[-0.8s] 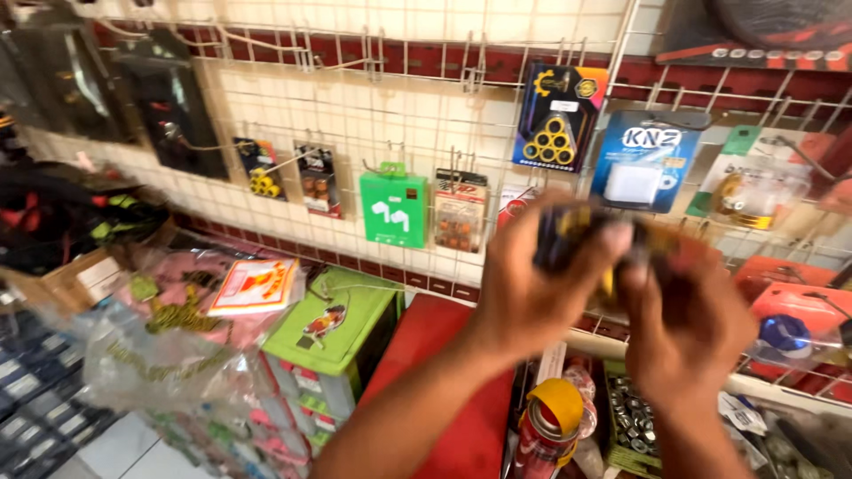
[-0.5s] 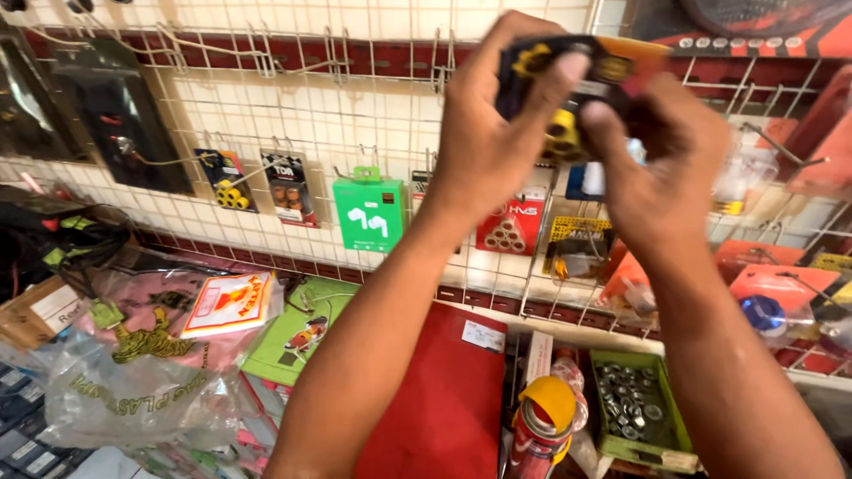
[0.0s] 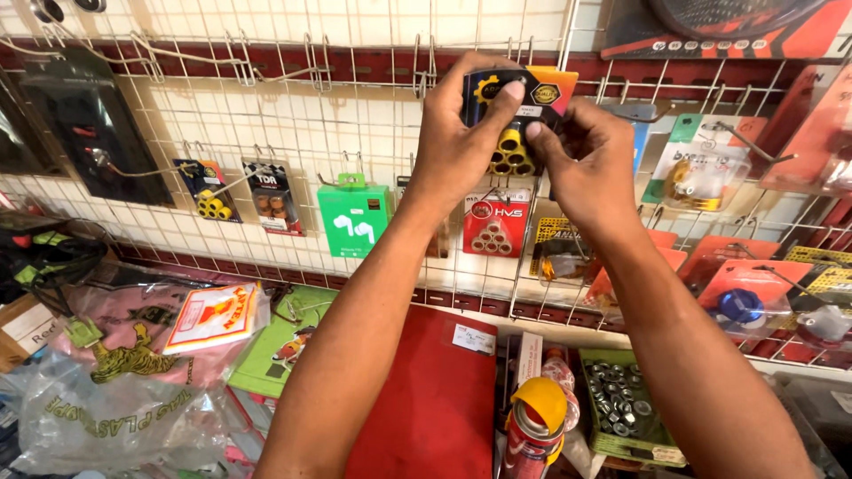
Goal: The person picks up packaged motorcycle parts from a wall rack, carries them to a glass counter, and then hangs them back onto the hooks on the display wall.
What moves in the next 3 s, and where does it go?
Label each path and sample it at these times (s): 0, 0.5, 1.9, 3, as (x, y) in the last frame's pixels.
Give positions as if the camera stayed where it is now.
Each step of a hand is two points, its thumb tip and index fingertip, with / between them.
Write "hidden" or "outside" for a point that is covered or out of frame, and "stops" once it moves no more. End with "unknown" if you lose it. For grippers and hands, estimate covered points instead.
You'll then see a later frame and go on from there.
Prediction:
left hand: (521, 85)/(517, 78) (521, 82)/(521, 79) (511, 79)/(501, 70) (506, 82)/(487, 53)
right hand: (530, 128)/(532, 129) (541, 107)/(535, 102) (510, 166)/(522, 105) (519, 163)/(506, 126)

